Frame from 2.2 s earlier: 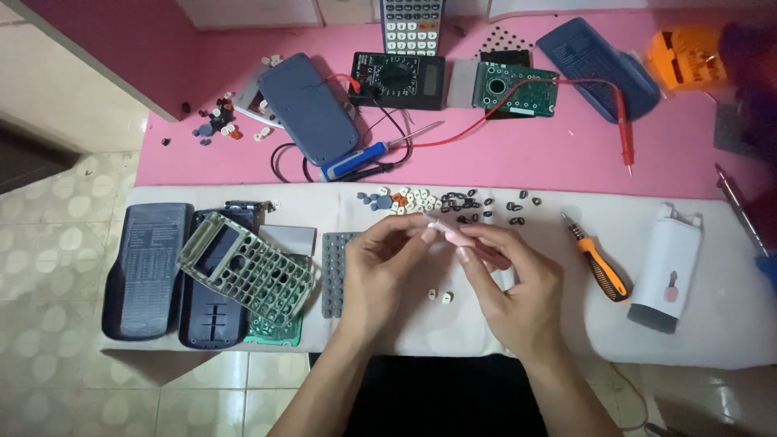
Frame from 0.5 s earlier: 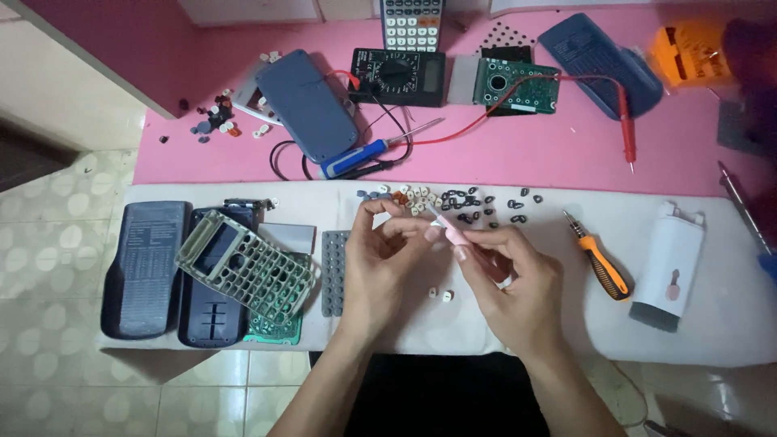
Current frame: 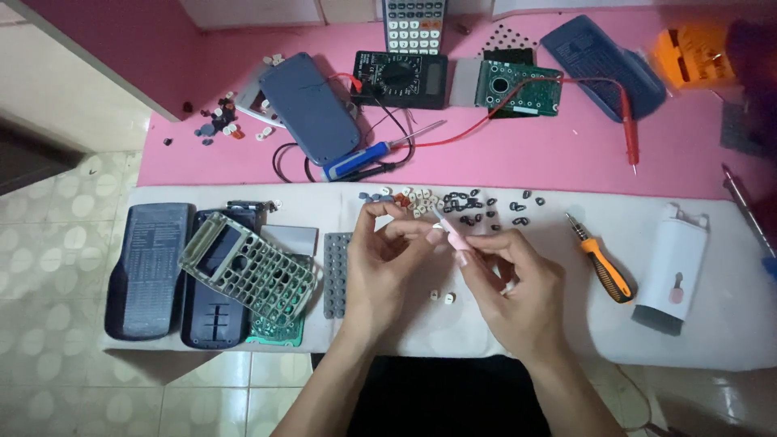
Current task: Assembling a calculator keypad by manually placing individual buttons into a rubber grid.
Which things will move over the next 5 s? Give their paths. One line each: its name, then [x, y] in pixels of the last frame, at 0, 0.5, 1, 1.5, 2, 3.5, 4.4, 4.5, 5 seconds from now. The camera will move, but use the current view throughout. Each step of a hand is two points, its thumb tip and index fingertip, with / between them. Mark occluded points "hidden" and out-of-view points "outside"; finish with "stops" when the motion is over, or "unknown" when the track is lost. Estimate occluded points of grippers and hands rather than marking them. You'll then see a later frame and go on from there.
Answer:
pink cleaning pen: [464, 248] [465, 246] [484, 247] [484, 248] [491, 242] [477, 244] [466, 245] [469, 240] [490, 232]
left hand: [443, 234]/[408, 210] [446, 238]/[417, 215] [444, 240]/[411, 214] [443, 239]/[411, 214] [442, 236]/[421, 215] [442, 237]/[414, 216] [429, 230]/[435, 221] [430, 231]/[436, 222] [441, 238]/[445, 233]
right hand: [457, 256]/[467, 244] [461, 250]/[469, 240] [472, 247]/[473, 232] [474, 248]/[475, 233] [478, 241]/[482, 228] [468, 243]/[467, 227] [462, 251]/[460, 231] [467, 244]/[464, 222] [479, 230]/[479, 212]

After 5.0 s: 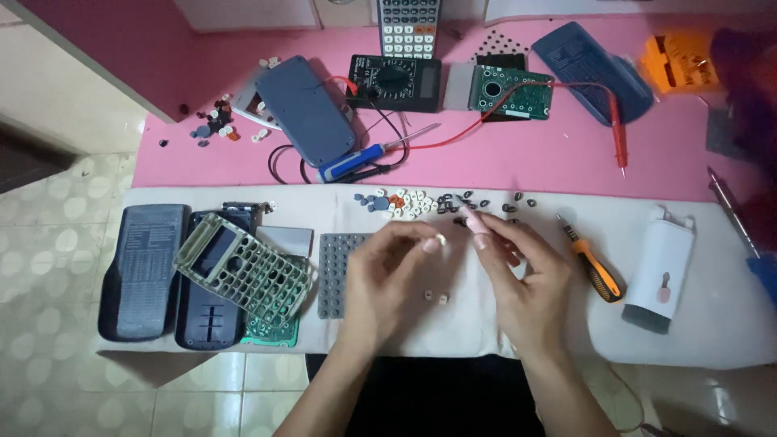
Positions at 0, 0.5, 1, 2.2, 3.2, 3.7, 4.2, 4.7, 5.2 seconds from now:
pink cleaning pen: [483, 233] [490, 228] [492, 227] [493, 225] [470, 248] [467, 245] [470, 249] [470, 251] [460, 247]
white calculator button: [439, 239] [432, 277] [424, 314] stops
left hand: [435, 239]/[439, 234] [428, 301]/[433, 297] [427, 315]/[412, 315] [419, 233]/[417, 225] [437, 246]/[408, 227] stops
right hand: [473, 231]/[473, 213] [487, 231]/[485, 207] [489, 231]/[489, 211] [488, 231]/[494, 211] [461, 248]/[458, 230] [459, 248]/[455, 230] [454, 249]/[450, 233] [458, 251]/[452, 232] [452, 250]/[448, 232]

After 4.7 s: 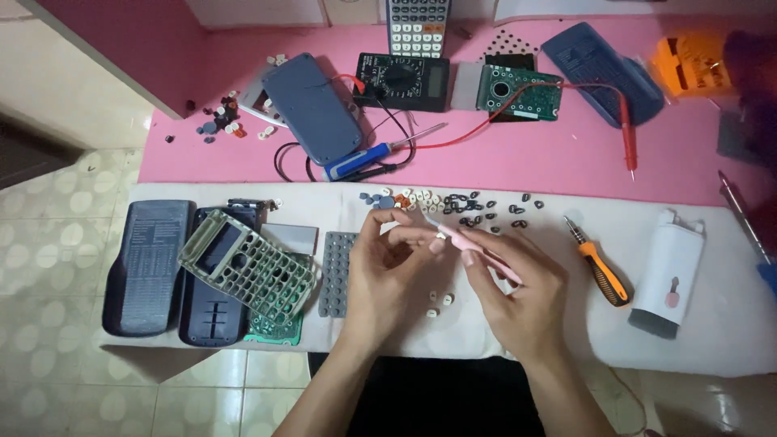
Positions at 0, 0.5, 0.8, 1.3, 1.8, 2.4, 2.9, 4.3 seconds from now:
pink cleaning pen: [477, 250] [467, 246] [457, 243] [454, 243] [453, 242] [463, 241] [488, 275] [463, 245]
left hand: [445, 246]/[416, 219] [445, 245]/[416, 221] [431, 233]/[412, 224] [430, 232]/[411, 223] [431, 229]/[410, 223] [432, 232]/[413, 224] [447, 251]/[432, 239] [437, 235]/[418, 224]

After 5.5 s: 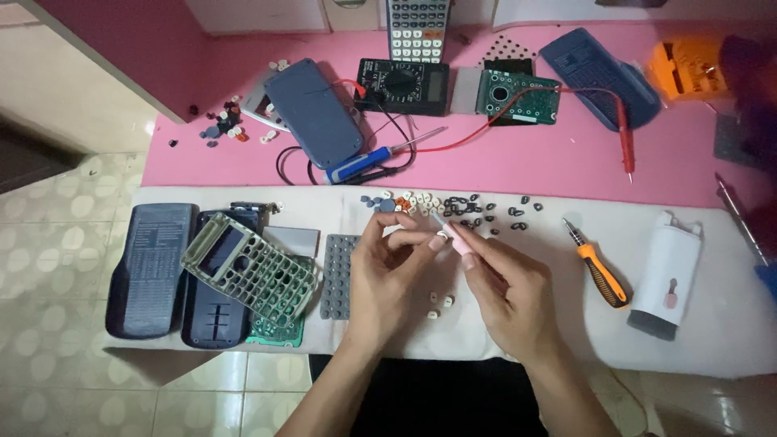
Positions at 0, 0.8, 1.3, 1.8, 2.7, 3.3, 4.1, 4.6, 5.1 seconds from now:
left hand: [436, 237]/[417, 229] [440, 239]/[418, 229] [439, 238]/[417, 228] [438, 235]/[417, 227] [432, 235]/[434, 220] [435, 238]/[418, 227] stops

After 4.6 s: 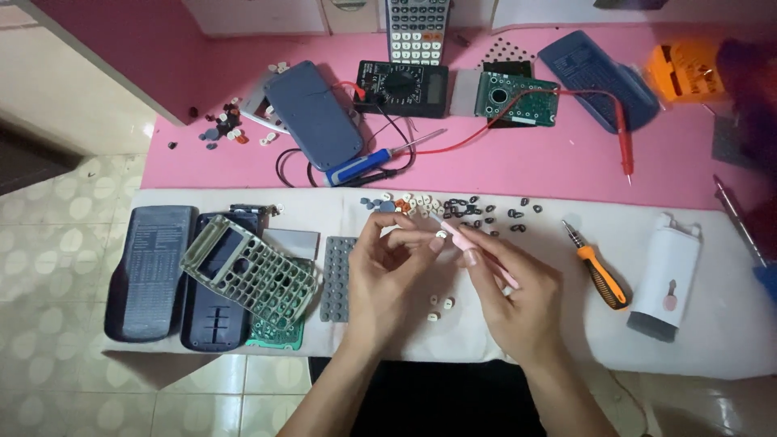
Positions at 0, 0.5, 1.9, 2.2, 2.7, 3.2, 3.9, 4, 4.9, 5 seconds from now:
pink cleaning pen: [475, 252] [475, 251] [469, 252] [469, 250] [469, 251] [471, 254] [489, 244] [487, 243] [492, 243] [494, 240]
white calculator button: [441, 234] [441, 234] [436, 234] [438, 234] [438, 235] [440, 237] [437, 265] [436, 271] [423, 311] [423, 311]
left hand: [436, 243]/[417, 230] [437, 243]/[422, 229] [433, 240]/[401, 244] [434, 239]/[403, 243] [437, 241]/[405, 243] [436, 241]/[406, 243] [434, 274]/[431, 264] [425, 293]/[422, 288] [400, 250]/[401, 241] [407, 234]/[406, 219]
right hand: [470, 255]/[461, 227] [471, 253]/[463, 225] [472, 261]/[462, 232] [469, 258]/[460, 231] [472, 259]/[462, 230] [474, 260]/[464, 234] [488, 246]/[482, 220] [488, 247]/[482, 223] [493, 246]/[486, 223] [494, 244]/[486, 222]

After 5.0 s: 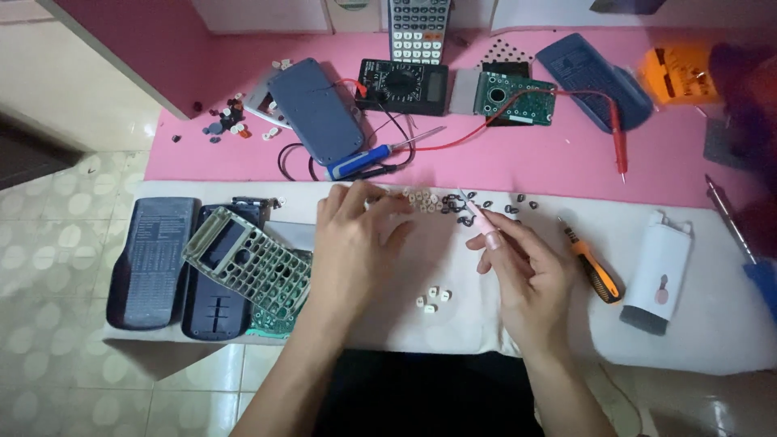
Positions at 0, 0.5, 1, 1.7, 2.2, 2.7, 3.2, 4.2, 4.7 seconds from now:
pink cleaning pen: [490, 232] [493, 230] [482, 235] [464, 243] [466, 243] [459, 239] [452, 240] stops
left hand: [406, 227]/[405, 212] [418, 215]/[413, 205] [449, 234]/[447, 225] [441, 235]/[425, 198] [439, 233]/[417, 201] [433, 227]/[428, 211] [432, 230]/[434, 216] [433, 228]/[435, 219] [433, 231]/[419, 221]
right hand: [490, 235]/[483, 214] [494, 236]/[487, 213] [480, 239]/[472, 212] [462, 249]/[453, 224] [465, 245]/[456, 223] [460, 249]/[455, 227] [453, 253]/[457, 237] [455, 254]/[456, 240] [451, 256]/[452, 246]

